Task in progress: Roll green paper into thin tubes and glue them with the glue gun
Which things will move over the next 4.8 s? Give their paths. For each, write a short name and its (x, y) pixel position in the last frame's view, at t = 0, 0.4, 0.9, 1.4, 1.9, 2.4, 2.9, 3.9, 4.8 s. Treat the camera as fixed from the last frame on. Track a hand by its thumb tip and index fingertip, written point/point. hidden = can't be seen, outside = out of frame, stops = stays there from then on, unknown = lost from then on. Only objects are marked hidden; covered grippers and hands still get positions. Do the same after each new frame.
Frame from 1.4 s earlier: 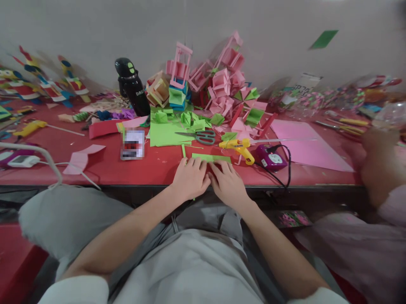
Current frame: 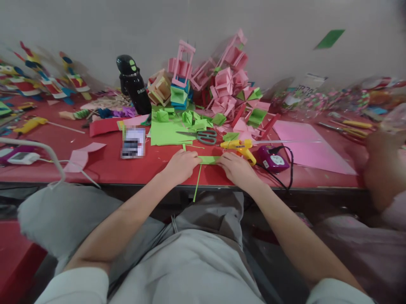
left hand: (190, 164)/(197, 165) (192, 162)/(198, 163) (195, 162)/(196, 165) (189, 162)/(198, 160) (190, 161)/(197, 159) (189, 160)/(196, 159) (192, 159)/(196, 159) (195, 162)/(197, 164) (195, 154)/(198, 156)
right hand: (221, 163)/(216, 165) (223, 163)/(216, 163) (220, 163)/(213, 162) (222, 161)/(212, 160) (219, 161)/(212, 160) (217, 159)/(212, 161) (217, 158)/(211, 160) (214, 163)/(209, 160) (212, 162)/(206, 161)

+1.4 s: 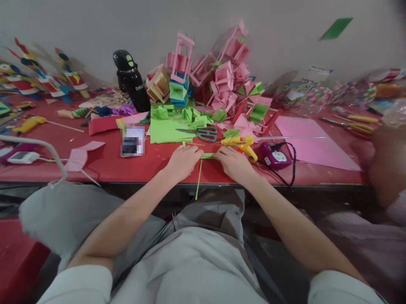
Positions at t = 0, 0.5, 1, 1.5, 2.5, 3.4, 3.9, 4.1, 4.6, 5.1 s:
yellow hot glue gun: (242, 144) (242, 144) (242, 144) (242, 144) (242, 144) (242, 144) (242, 144) (242, 144) (240, 140) (217, 138)
left hand: (189, 160)/(198, 157) (190, 159)/(197, 157) (189, 157)/(196, 157) (192, 157)/(196, 156) (195, 160)/(197, 161) (195, 152)/(198, 154) (206, 168)/(203, 158) (211, 165)/(203, 159) (211, 166)/(201, 143) (211, 167)/(199, 136)
right hand: (222, 159)/(212, 157) (219, 158)/(213, 157) (218, 156)/(212, 159) (218, 156)/(212, 158) (214, 160)/(209, 157) (213, 160)/(207, 159) (221, 172)/(214, 168) (251, 159)/(251, 154) (237, 148)/(240, 142) (220, 148)/(222, 140)

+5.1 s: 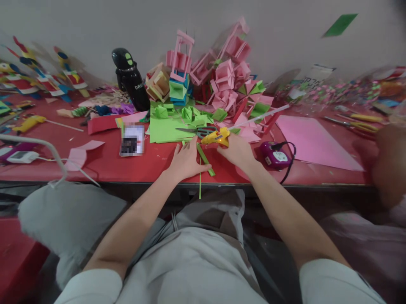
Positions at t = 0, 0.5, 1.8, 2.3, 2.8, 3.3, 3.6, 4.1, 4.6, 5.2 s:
yellow hot glue gun: (218, 138) (217, 138) (225, 149) (233, 157) (244, 164) (247, 148) stops
left hand: (211, 167)/(199, 136) (211, 167)/(199, 135) (213, 170)/(199, 137) (214, 174)/(201, 138) (213, 174)/(201, 138) (214, 175)/(201, 138) (214, 175)/(200, 139) (215, 172)/(201, 141) (213, 171)/(200, 145) (193, 151)/(197, 155)
right hand: (220, 147)/(222, 139) (221, 146)/(222, 139) (231, 157)/(232, 150) (239, 165)/(240, 160) (244, 172)/(251, 168) (240, 153)/(248, 149) (251, 164)/(259, 155) (214, 166)/(209, 168) (212, 165)/(211, 167) (219, 163)/(218, 166)

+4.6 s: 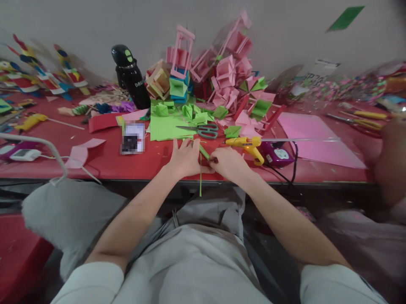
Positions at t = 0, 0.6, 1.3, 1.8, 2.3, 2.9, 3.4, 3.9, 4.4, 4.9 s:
green paper piece rolled into a tube: (206, 154) (208, 156) (210, 156) (209, 155) (210, 154) (213, 155) (215, 158) (215, 157) stops
left hand: (213, 169)/(201, 142) (194, 149)/(198, 152) (193, 144)/(200, 144) (197, 144)/(200, 147) (202, 156)/(202, 154) (206, 163)/(206, 152) (207, 165)/(209, 151) (213, 170)/(214, 153) stops
right hand: (212, 162)/(211, 165) (219, 160)/(218, 164) (224, 159)/(218, 160) (224, 159)/(218, 160) (223, 162)/(214, 157) (225, 171)/(221, 161) (231, 177)/(228, 165) (232, 179)/(230, 166) (224, 174)/(222, 160) (228, 170)/(225, 161)

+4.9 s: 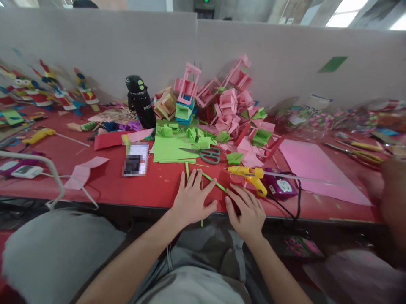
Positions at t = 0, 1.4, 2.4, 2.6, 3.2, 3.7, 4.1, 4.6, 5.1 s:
thin green paper strip: (202, 222) (202, 222) (202, 222) (202, 222) (202, 222) (200, 199) (179, 175) (168, 159) (166, 155)
left hand: (216, 202)/(216, 179) (218, 202)/(213, 178) (177, 171)/(184, 163) (164, 165)/(169, 159) (170, 177)/(174, 175) (184, 192)/(192, 184) (184, 182)/(184, 187) (161, 158)/(165, 167) (162, 155)/(164, 161)
right hand: (229, 200)/(227, 190) (232, 200)/(228, 190) (232, 200)/(229, 188) (232, 200)/(229, 188) (204, 227)/(203, 209) (211, 206)/(204, 202) (194, 173)/(192, 171) (185, 149)/(186, 153) (184, 145)/(186, 149)

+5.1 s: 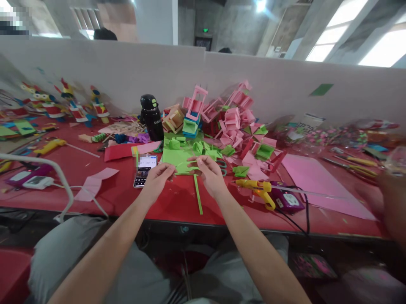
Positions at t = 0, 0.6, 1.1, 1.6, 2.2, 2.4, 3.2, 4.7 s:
left hand: (175, 168)/(176, 174) (178, 172)/(179, 176) (180, 175)/(179, 178) (182, 175)/(182, 177) (187, 177)/(187, 181) (187, 178)/(187, 183) (181, 187)/(182, 189) (183, 198)/(183, 201)
right hand: (198, 160)/(198, 163) (197, 165)/(197, 166) (182, 175)/(181, 174) (186, 173)/(185, 175) (192, 168)/(193, 168) (192, 167)/(194, 169) (188, 171)/(186, 173) (201, 159)/(195, 156)

